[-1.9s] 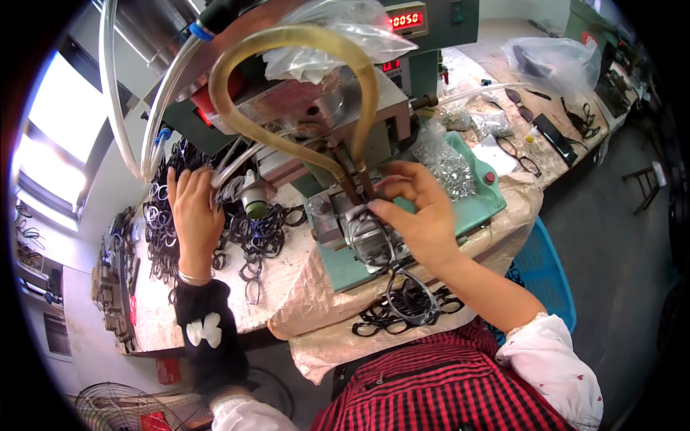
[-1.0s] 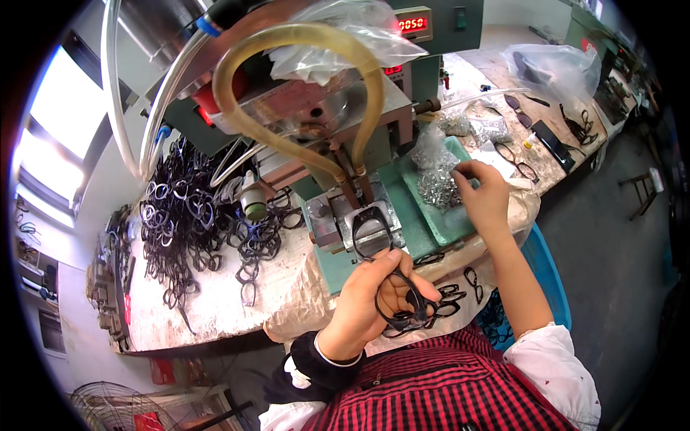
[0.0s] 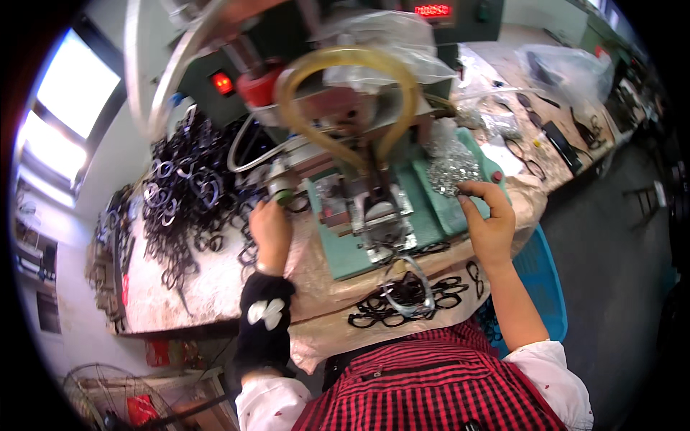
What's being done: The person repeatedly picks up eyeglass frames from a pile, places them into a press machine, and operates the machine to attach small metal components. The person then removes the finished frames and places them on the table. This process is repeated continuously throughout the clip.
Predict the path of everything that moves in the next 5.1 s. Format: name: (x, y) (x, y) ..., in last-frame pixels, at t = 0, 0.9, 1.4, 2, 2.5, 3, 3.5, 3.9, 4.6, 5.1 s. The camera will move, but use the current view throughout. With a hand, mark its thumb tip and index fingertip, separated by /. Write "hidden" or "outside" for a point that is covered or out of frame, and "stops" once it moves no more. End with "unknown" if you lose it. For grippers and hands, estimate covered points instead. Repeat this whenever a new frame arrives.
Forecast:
dark eyeglass frame: hidden (258, 223) (386, 258) (398, 258) (402, 254) (402, 254) (402, 254) hidden hidden hidden
dark eyeglass frame: hidden hidden hidden hidden hidden (256, 223) (276, 231) (262, 195) (295, 231) (260, 190)
left hand: (279, 211)/(279, 206) (256, 237)/(255, 224) (381, 267)/(391, 255) (400, 267)/(409, 253) (255, 207)/(260, 198) (246, 222)/(244, 203) (261, 234)/(262, 226) (265, 210)/(259, 192) (299, 242)/(287, 228) (267, 200)/(259, 183)
right hand: (466, 199)/(467, 191) (398, 191)/(409, 155) (449, 205)/(442, 177) (471, 204)/(475, 198) (469, 195)/(467, 187) (492, 223)/(493, 215) (399, 190)/(410, 155) (388, 198)/(400, 156) (390, 200)/(396, 157) (396, 191)/(400, 153)

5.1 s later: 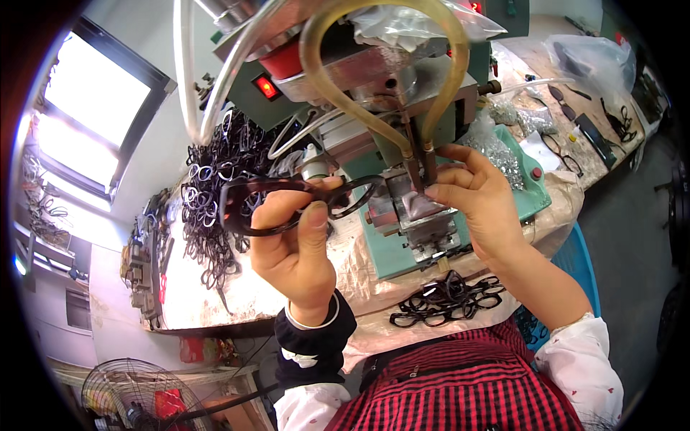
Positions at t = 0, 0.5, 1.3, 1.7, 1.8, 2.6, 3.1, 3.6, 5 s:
dark eyeglass frame: (302, 197) (435, 257) hidden hidden hidden hidden hidden hidden hidden
dark eyeglass frame: hidden hidden hidden hidden hidden hidden (283, 220) (447, 247) (446, 248)
left hand: (309, 206)/(301, 190) (434, 268)/(448, 258) (402, 252)/(410, 244) (328, 198)/(324, 185) (314, 192)/(309, 184) (259, 183)/(262, 185) (266, 213)/(301, 201) (449, 231)/(460, 251) (326, 198)/(315, 199)
right hand: (434, 192)/(436, 154) (494, 196)/(496, 178) (489, 167)/(492, 162) (479, 181)/(475, 173) (480, 178)/(475, 171) (474, 192)/(475, 179) (431, 181)/(438, 140) (507, 199)/(493, 174) (511, 197)/(511, 190)

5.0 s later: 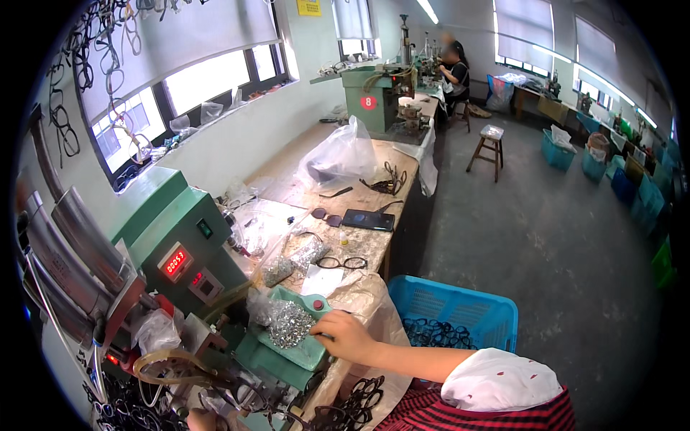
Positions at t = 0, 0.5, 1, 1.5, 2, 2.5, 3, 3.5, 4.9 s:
dark eyeglass frame: hidden outside outside (274, 408) (276, 410) (275, 409) (275, 409) (275, 409) hidden
dark eyeglass frame: hidden hidden hidden hidden hidden hidden (196, 425) outside (293, 407)
left hand: (208, 415)/(201, 419) (206, 430)/(211, 429) (157, 430)/(164, 420) (269, 399)/(284, 406) (269, 394)/(287, 399) outside (192, 418)/(189, 420) outside (216, 423)/(210, 419)
right hand: (318, 337)/(314, 333) (246, 362)/(233, 342) (237, 379)/(227, 353) (307, 343)/(296, 340) (316, 335)/(315, 330) (297, 333)/(292, 328) (331, 336)/(325, 331) (244, 372)/(233, 348) (311, 334)/(312, 332)

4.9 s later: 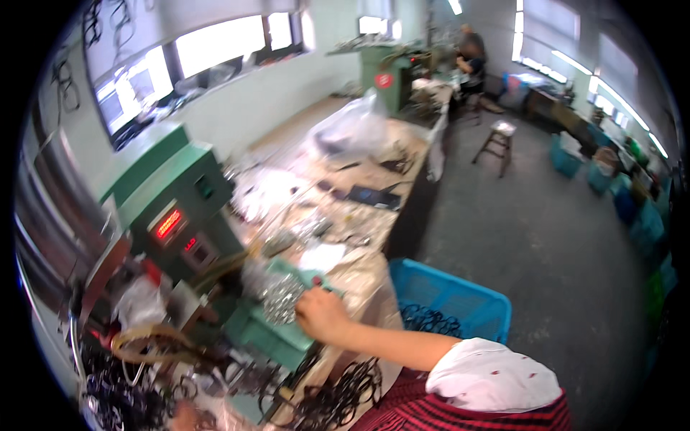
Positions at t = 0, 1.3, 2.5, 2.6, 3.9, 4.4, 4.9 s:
dark eyeglass frame: hidden hidden (140, 422) (140, 421) (267, 394) stops
dark eyeglass frame: hidden hidden hidden hidden (183, 397) (181, 401) (204, 418)
left hand: (201, 403)/(195, 398) (149, 399)/(141, 390) (125, 413)/(142, 401) (129, 417)/(146, 404) outside (189, 411)/(184, 401) (191, 414)/(188, 408)
right hand: (306, 312)/(308, 310) (296, 322)/(293, 316) (233, 359)/(222, 325) (236, 364)/(221, 327) (312, 302)/(307, 295) (329, 302)/(325, 298) (236, 347)/(228, 322)

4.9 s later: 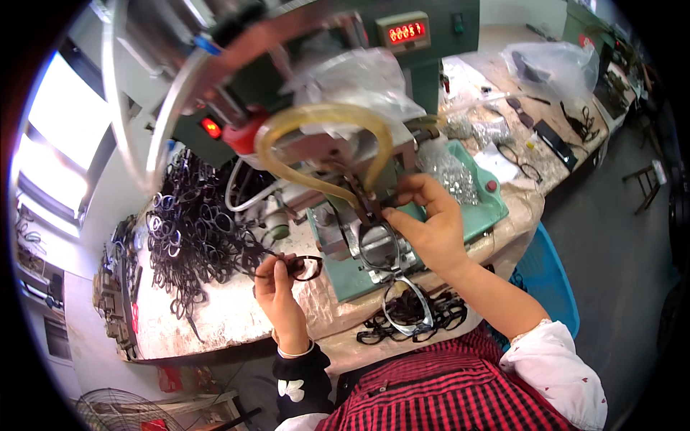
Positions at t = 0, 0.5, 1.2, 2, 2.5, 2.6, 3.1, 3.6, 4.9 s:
dark eyeglass frame: (287, 269) (247, 235) (248, 229) (402, 293) (395, 279) (395, 278) (403, 271) (403, 271) hidden
dark eyeglass frame: (276, 277) (276, 277) (276, 277) (276, 277) (276, 277) (276, 277) (276, 277) (252, 280) (267, 227)
left hand: (276, 262)/(277, 253) (261, 242)/(252, 231) (261, 238)/(251, 228) (402, 300)/(411, 288) (394, 284)/(407, 268) (398, 280)/(407, 268) (267, 303)/(257, 300) (241, 271)/(243, 269) (284, 238)/(277, 228)
right hand: (388, 210)/(394, 181) (373, 214)/(382, 178) (378, 216)/(391, 171) (473, 210)/(461, 196) (476, 199)/(474, 186) (470, 215)/(469, 208) (461, 202)/(461, 195) (499, 221)/(499, 213) (381, 222)/(388, 175)

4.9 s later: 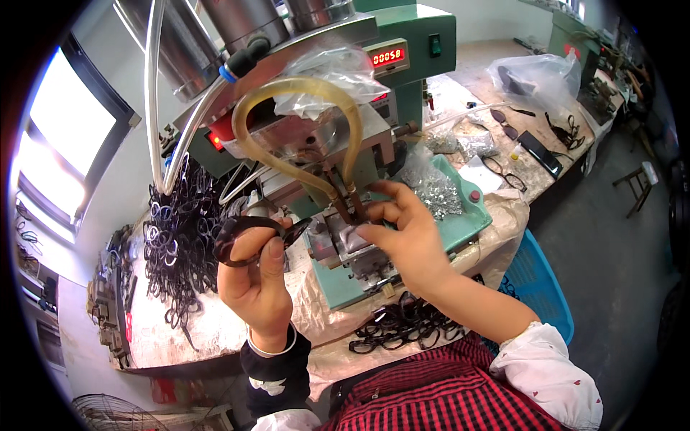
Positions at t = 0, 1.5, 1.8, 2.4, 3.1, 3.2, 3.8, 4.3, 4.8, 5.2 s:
dark eyeglass frame: (264, 235) (383, 278) (383, 278) (383, 278) hidden hidden hidden hidden hidden hidden
dark eyeglass frame: hidden hidden hidden (259, 270) (378, 281) (381, 279) (387, 293) stops
dark eyeglass frame: hidden hidden hidden hidden hidden hidden hidden hidden (256, 273) (231, 296)
left hand: (279, 245)/(273, 235) (235, 270)/(231, 271) (239, 276)/(235, 274) (255, 265)/(258, 261) (379, 292)/(388, 278) (382, 288)/(391, 277) (391, 345)/(368, 308) (277, 286)/(271, 282) (251, 272)/(250, 266) (240, 297)/(241, 286)
right hand: (368, 232)/(374, 189) (446, 210)/(447, 202) (499, 226)/(497, 220) (378, 221)/(382, 195) (420, 200)/(418, 167) (455, 184)/(459, 157) (451, 224)/(455, 219) (438, 225)/(438, 219) (379, 232)/(380, 212) (364, 240)/(369, 211)

